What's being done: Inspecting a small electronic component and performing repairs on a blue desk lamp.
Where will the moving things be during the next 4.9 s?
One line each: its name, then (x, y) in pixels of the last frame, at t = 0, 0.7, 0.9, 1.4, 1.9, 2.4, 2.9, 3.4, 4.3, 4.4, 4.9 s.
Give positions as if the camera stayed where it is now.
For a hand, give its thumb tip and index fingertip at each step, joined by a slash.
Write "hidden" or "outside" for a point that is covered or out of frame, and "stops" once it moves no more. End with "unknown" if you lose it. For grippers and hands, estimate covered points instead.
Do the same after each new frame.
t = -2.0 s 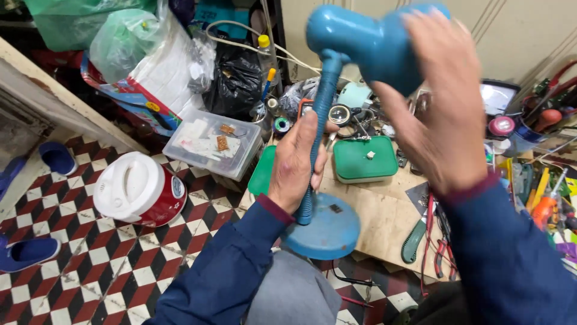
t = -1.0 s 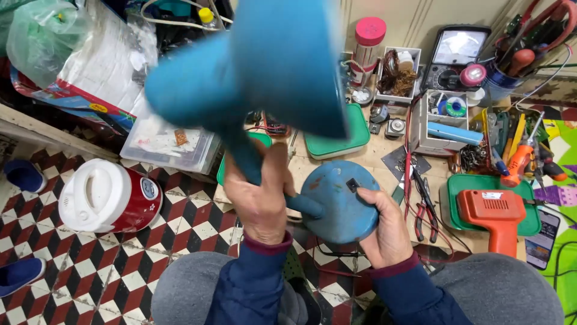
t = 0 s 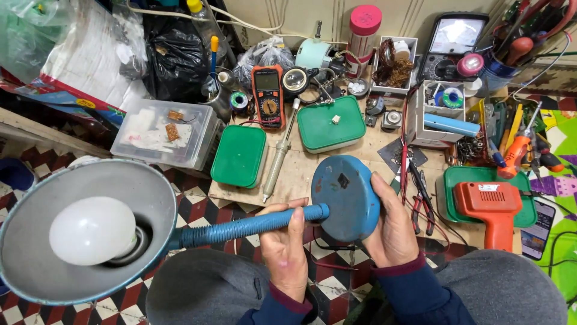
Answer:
blue desk lamp: (234, 229) (246, 240) (245, 239) (245, 230) (312, 209) (310, 217) (312, 227) (299, 231) (335, 248) (337, 248) (341, 246)
left hand: (300, 216)/(285, 207) (319, 224)/(298, 211) (317, 224)/(297, 211) (308, 220)/(292, 209) (292, 224)/(287, 218) (279, 230)/(297, 220) (282, 228)/(300, 219) (300, 297)/(324, 281) (270, 224)/(287, 215) (314, 227)/(320, 212) (329, 229)/(323, 218)
right hand: (380, 181)/(362, 174) (385, 174)/(362, 172) (383, 174)/(363, 172) (383, 176)/(360, 173) (334, 203)/(329, 184) (336, 204)/(334, 197) (339, 194)/(331, 190) (322, 201)/(318, 192) (357, 224)/(354, 213) (357, 226)/(355, 215) (358, 220)/(356, 211)

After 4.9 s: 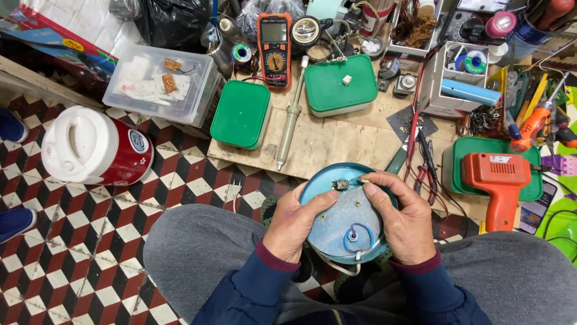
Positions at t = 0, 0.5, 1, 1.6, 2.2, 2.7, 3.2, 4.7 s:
blue desk lamp: (346, 214) (332, 215) (338, 214) (345, 210) (343, 210) (340, 210) (341, 210) (342, 202)
left hand: (335, 197)/(328, 185) (322, 202)/(320, 190) (328, 203)/(324, 189) (331, 202)/(331, 190) (330, 203)/(330, 190) (327, 202)/(328, 188) (328, 202)/(327, 189) (330, 194)/(328, 182)
right hand: (366, 189)/(365, 179) (346, 192)/(345, 178) (352, 193)/(351, 189) (350, 198)/(349, 192) (346, 211)/(347, 201) (352, 214)/(353, 200) (348, 212)/(350, 203) (358, 184)/(358, 183)

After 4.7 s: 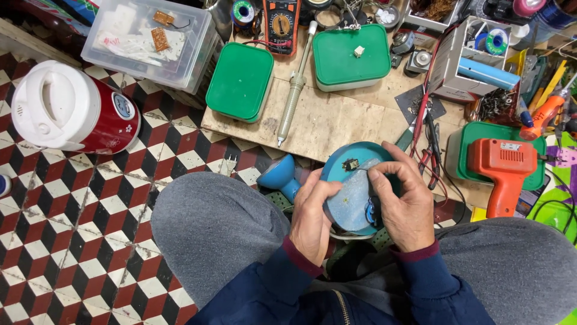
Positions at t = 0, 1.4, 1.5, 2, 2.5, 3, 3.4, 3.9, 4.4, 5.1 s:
blue desk lamp: (353, 191) (244, 214) (236, 217) (227, 227) (232, 226) (281, 202) (299, 196) (324, 181) (358, 155) (380, 137)
left hand: (342, 183)/(339, 168) (213, 184)/(222, 183) (207, 185)/(216, 183) (198, 194)/(206, 192) (203, 196)/(211, 182) (254, 186)/(250, 164) (275, 181)/(268, 162) (295, 168)/(293, 147) (337, 148)/(335, 125) (374, 117)/(361, 113)
right hand: (372, 173)/(372, 172) (292, 230)/(288, 180) (282, 238)/(278, 185) (269, 253)/(266, 196) (275, 245)/(270, 193) (326, 193)/(322, 161) (341, 186)/(336, 157) (351, 179)/(364, 145) (544, 191)/(554, 166) (470, 191)/(509, 181)

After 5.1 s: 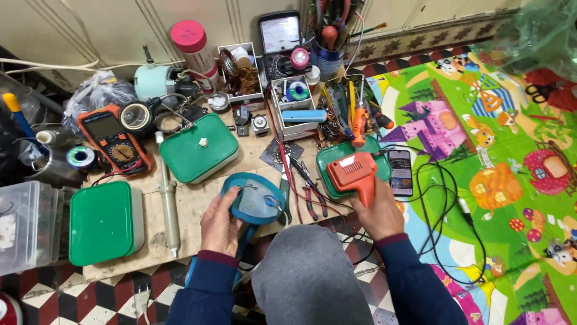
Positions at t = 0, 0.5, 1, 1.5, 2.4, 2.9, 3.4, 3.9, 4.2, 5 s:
blue desk lamp: (254, 199) (240, 199) (267, 211) (251, 204) (244, 199) (246, 198) (245, 197) (243, 199) (242, 200) (236, 199)
orange soldering gun: (352, 173) (409, 183) (376, 185) (305, 189) (323, 145) (317, 145) (321, 145) (288, 180) (283, 184) (276, 187)
left hand: (237, 189)/(231, 187) (212, 195)/(208, 189) (243, 199)/(241, 198) (232, 187)/(226, 195) (250, 207)/(241, 201) (253, 207)/(244, 200) (251, 205)/(236, 198) (251, 206)/(237, 196) (253, 208)/(246, 201) (250, 204)/(246, 198)
right hand: (350, 200)/(373, 177) (387, 221)/(385, 199) (347, 211)/(350, 200) (288, 217)/(293, 204) (302, 161)/(308, 173) (299, 162)/(304, 175) (299, 160)/(305, 172) (273, 202)/(284, 214) (268, 210)/(265, 179) (261, 210)/(257, 177)

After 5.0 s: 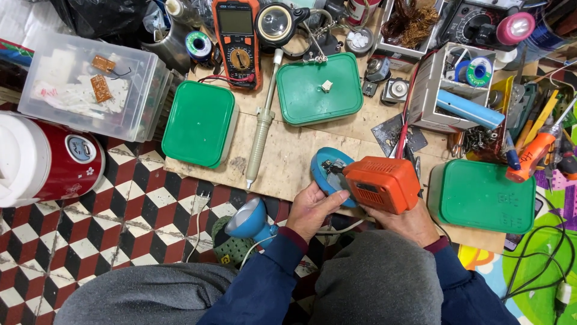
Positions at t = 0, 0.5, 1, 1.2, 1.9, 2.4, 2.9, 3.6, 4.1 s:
right hand: (357, 207)/(372, 168) (361, 211)/(374, 178) (353, 202)/(370, 166) (355, 200)/(375, 167) (361, 206)/(374, 172) (359, 195)/(371, 167) (362, 204)/(374, 169) (360, 194)/(369, 182) (357, 202)/(373, 167)

